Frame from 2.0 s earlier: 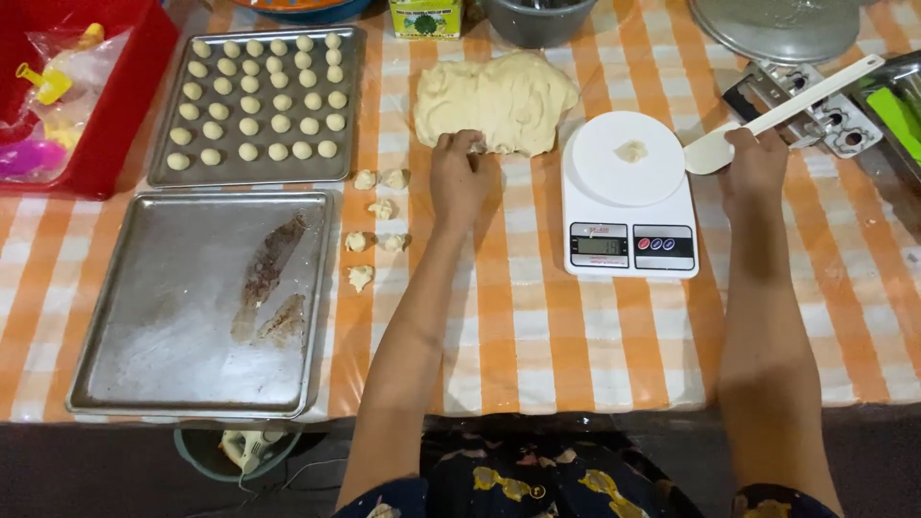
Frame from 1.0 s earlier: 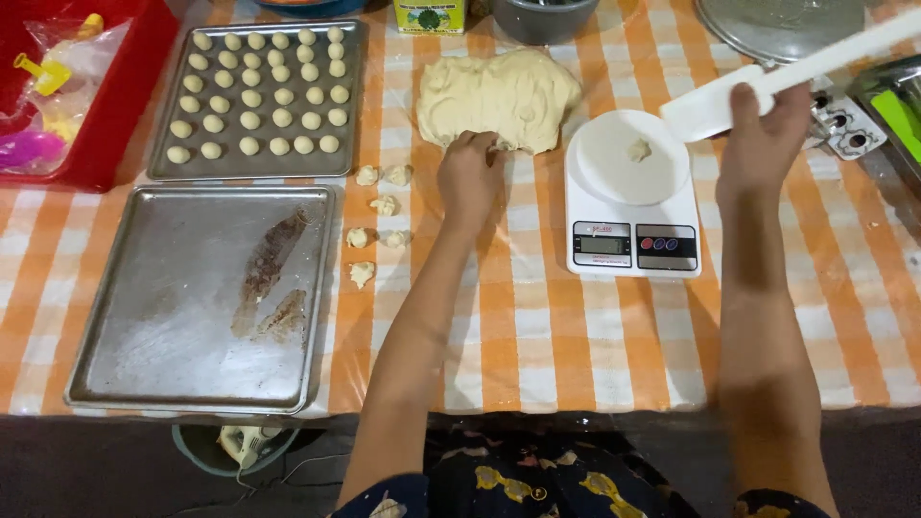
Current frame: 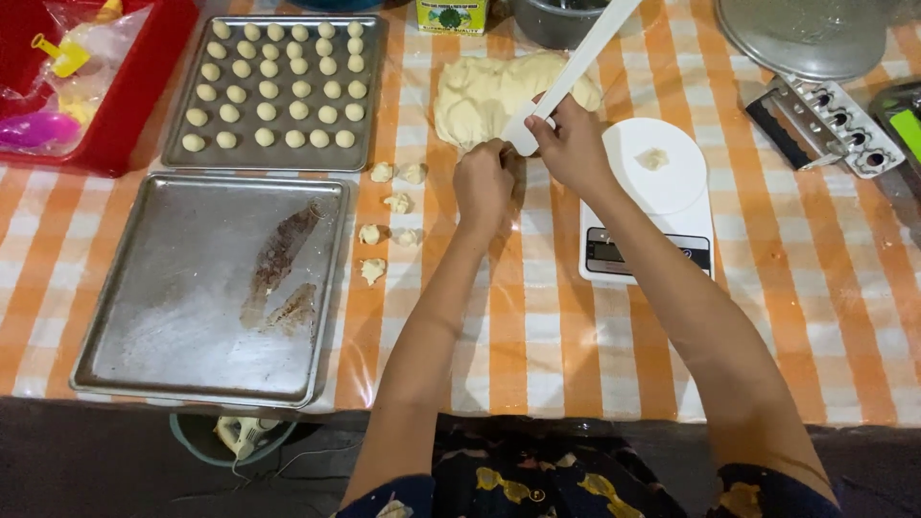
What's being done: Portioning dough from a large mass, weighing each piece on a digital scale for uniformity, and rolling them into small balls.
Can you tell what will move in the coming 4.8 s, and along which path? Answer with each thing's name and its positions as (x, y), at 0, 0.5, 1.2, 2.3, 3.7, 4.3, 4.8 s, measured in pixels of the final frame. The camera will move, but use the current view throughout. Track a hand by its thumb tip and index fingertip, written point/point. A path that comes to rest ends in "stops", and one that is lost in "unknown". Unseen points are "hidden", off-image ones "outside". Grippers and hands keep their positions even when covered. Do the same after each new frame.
white plastic spatula: (576, 69) (604, 80) (838, 86) (808, 127) (656, 94) (646, 123) (719, 92)
left hand: (501, 157)/(510, 162) (521, 136)/(509, 117) (647, 154)/(647, 170) (502, 148)/(510, 148) (634, 139)/(651, 144) (485, 134)/(496, 120) (488, 131)/(498, 114)
right hand: (532, 116)/(535, 108) (563, 130)/(566, 111) (782, 86)/(808, 64) (771, 141)/(769, 145) (656, 152)/(671, 145) (653, 147)/(662, 162) (719, 122)/(706, 121)

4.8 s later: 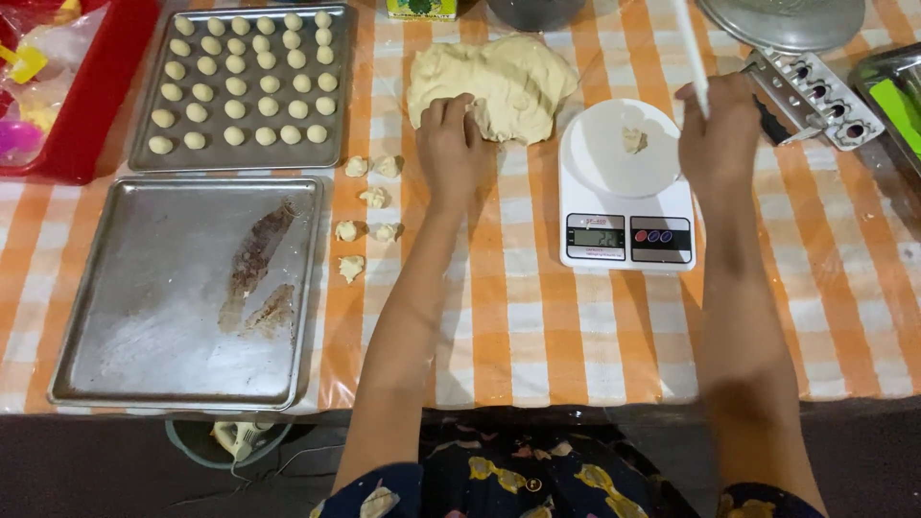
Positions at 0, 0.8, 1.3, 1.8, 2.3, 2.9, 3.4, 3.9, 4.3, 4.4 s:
white plastic spatula: (695, 65) (725, 65) (729, 57) (716, 59) (722, 54) (756, 42) (816, 50) (556, 53) (519, 71) (509, 69)
small dough piece: (633, 140) (633, 140) (544, 184) (442, 235) (400, 275) (393, 269) stops
left hand: (463, 117)/(472, 99) (482, 114)/(486, 119) (636, 156)/(650, 151) (442, 244)/(422, 242) (406, 288)/(398, 257) (508, 137)/(489, 119) (488, 152)/(496, 154) (486, 157)/(492, 146) stops
right hand: (696, 96)/(683, 95) (725, 94)/(705, 97) (724, 81)/(707, 97) (713, 87)/(691, 95) (714, 78)/(695, 94) (742, 87)/(724, 79) (741, 57)/(715, 44) (501, 87)/(488, 85) (489, 114)/(479, 111) (486, 116)/(478, 115)

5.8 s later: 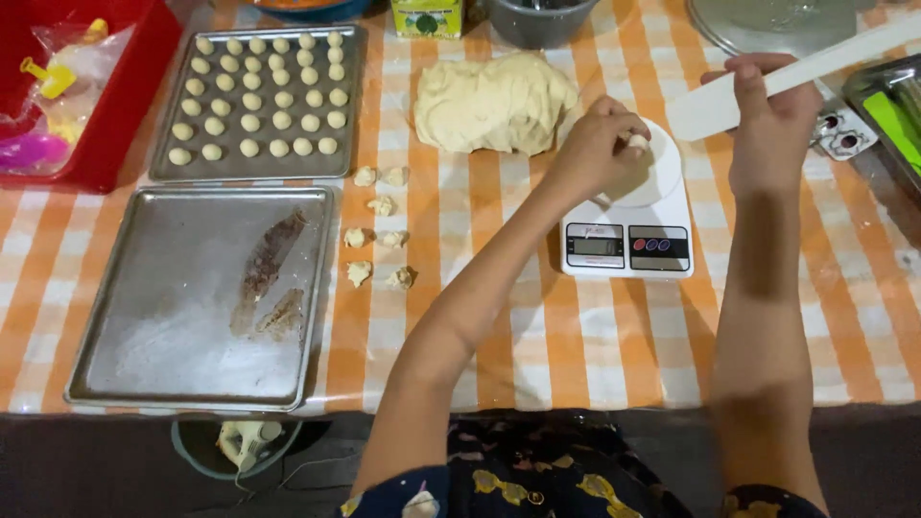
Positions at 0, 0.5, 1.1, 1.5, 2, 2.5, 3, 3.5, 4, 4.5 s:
white plastic spatula: (794, 72) (782, 80) (705, 123) (704, 122) (705, 119) (642, 103) (618, 111) (603, 155) (617, 122) (716, 123)
small dough piece: (636, 142) (624, 155) (624, 155) (624, 155) (624, 155) (630, 152) (620, 142) (624, 150) (627, 156) (630, 162)
left hand: (638, 147)/(649, 141) (594, 131)/(600, 144) (496, 145)/(508, 140) (506, 145)/(513, 142) (580, 143)/(592, 126) (624, 152)/(607, 164) (614, 133)/(619, 135) (494, 131)/(500, 132) (487, 135)/(501, 135) (486, 133)/(488, 142)
right hand: (741, 66)/(732, 66) (751, 120)/(751, 117) (713, 158)/(723, 163) (710, 157)/(720, 167) (709, 154)/(721, 162) (630, 156)/(640, 147) (637, 149)/(642, 154) (633, 172)/(630, 156) (631, 152)/(631, 143) (720, 157)/(744, 150)

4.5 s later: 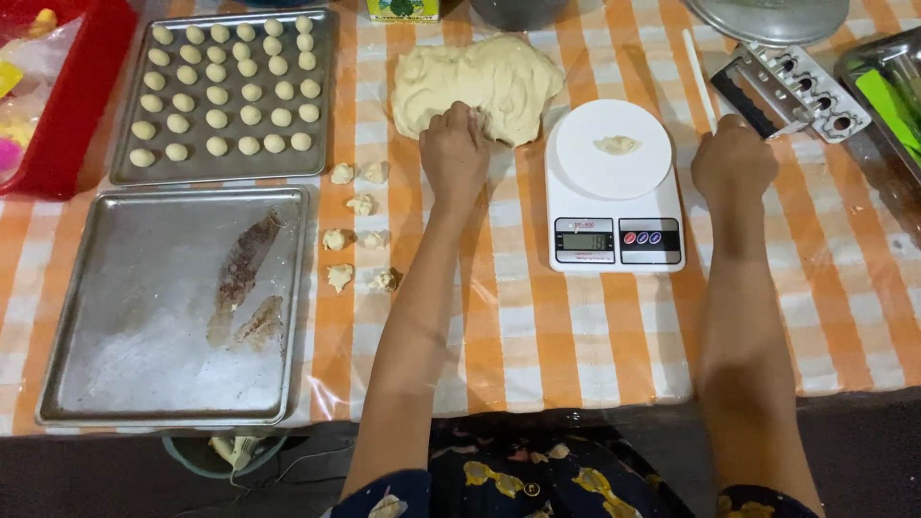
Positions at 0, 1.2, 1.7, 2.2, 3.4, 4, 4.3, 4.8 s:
white plastic spatula: (705, 101) (625, 89) (602, 104) (599, 114) (705, 109) (698, 110) stops
small dough piece: (617, 144) (621, 135) (609, 135) (607, 139) (610, 146) (610, 146) (536, 160) (409, 183)
left hand: (467, 118)/(470, 128) (584, 140)/(592, 156) (595, 141)/(599, 136) (495, 85)/(494, 68) (460, 114)/(472, 112) (551, 126)/(551, 98) (608, 176)/(626, 167) (391, 204)/(402, 193)
right hand: (710, 137)/(734, 129) (630, 147)/(635, 134) (620, 148)/(624, 138) (612, 148)/(617, 147) (717, 140)/(726, 146) (718, 149)/(720, 154) (713, 139)/(719, 148) (707, 144)/(714, 146)

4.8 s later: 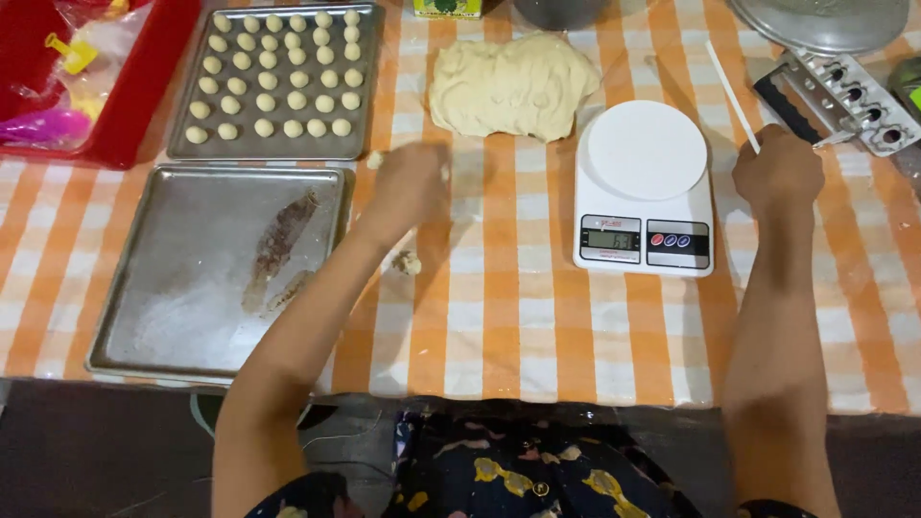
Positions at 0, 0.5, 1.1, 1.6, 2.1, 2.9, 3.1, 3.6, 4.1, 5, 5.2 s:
white plastic spatula: (741, 115) (743, 120) (880, 38) (608, 39) (566, 40) (831, 43) (875, 67) (826, 77) (789, 88) (784, 71) (780, 80)
small dough piece: hidden hidden hidden hidden (519, 139) (648, 134) (662, 139) (651, 154) (651, 154) (498, 183) (465, 189)
left hand: (427, 191)/(438, 181) (452, 155)/(470, 156) (527, 152)/(531, 156) (523, 156)/(527, 164) (508, 154)/(513, 155) (643, 139)/(638, 142) (652, 144)/(646, 157) (540, 122)/(540, 144) (535, 120)/(545, 141) (600, 150)/(611, 143) (443, 194)/(468, 190)
right hand: (751, 151)/(758, 154) (752, 145)/(759, 154) (853, 48)/(837, 37) (564, 84)/(569, 82) (547, 93)/(558, 93) (788, 48)/(887, 31) (801, 87)/(855, 44) (790, 129)/(816, 120) (772, 140)/(790, 132) (768, 138)/(774, 108) (766, 141)/(769, 102)

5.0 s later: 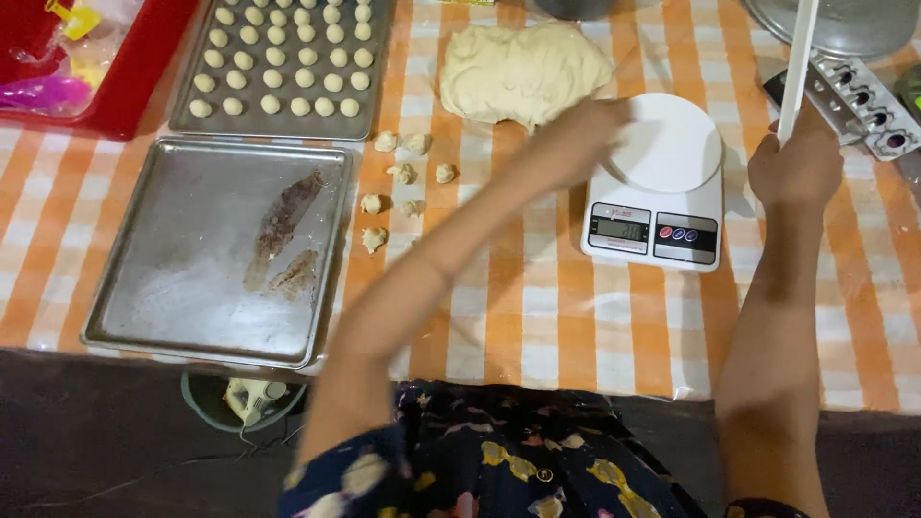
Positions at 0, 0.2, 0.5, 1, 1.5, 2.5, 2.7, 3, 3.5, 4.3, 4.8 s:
white plastic spatula: (797, 72) (792, 80) (792, 78) (792, 75) (817, 76) (579, 48) (633, 51) (848, 40) (895, 95) (761, 119) (757, 100)
small dough piece: (508, 171) (474, 176) (466, 183) (454, 195) (442, 206) stops
small dough piece: hidden hidden hidden hidden hidden (542, 142) (539, 118) (651, 104) (681, 145) (669, 147) (669, 147)
left hand: (611, 143)/(623, 136) (452, 180)/(477, 178) (415, 211)/(438, 215) (535, 94)/(548, 100) (526, 144)/(543, 145) (537, 145)/(533, 140) (550, 125)/(543, 106) (668, 112)/(673, 98) (668, 119)/(664, 121) (537, 122)/(553, 119) (632, 137)/(643, 129)
right hand: (778, 138)/(785, 108) (775, 142)/(781, 103) (772, 139)/(781, 133) (771, 138)/(788, 131) (791, 109)/(796, 123) (557, 96)/(555, 104) (592, 78)/(582, 82) (828, 23)/(813, 31) (841, 114)/(805, 121) (755, 167)/(752, 167) (749, 136)/(746, 154)

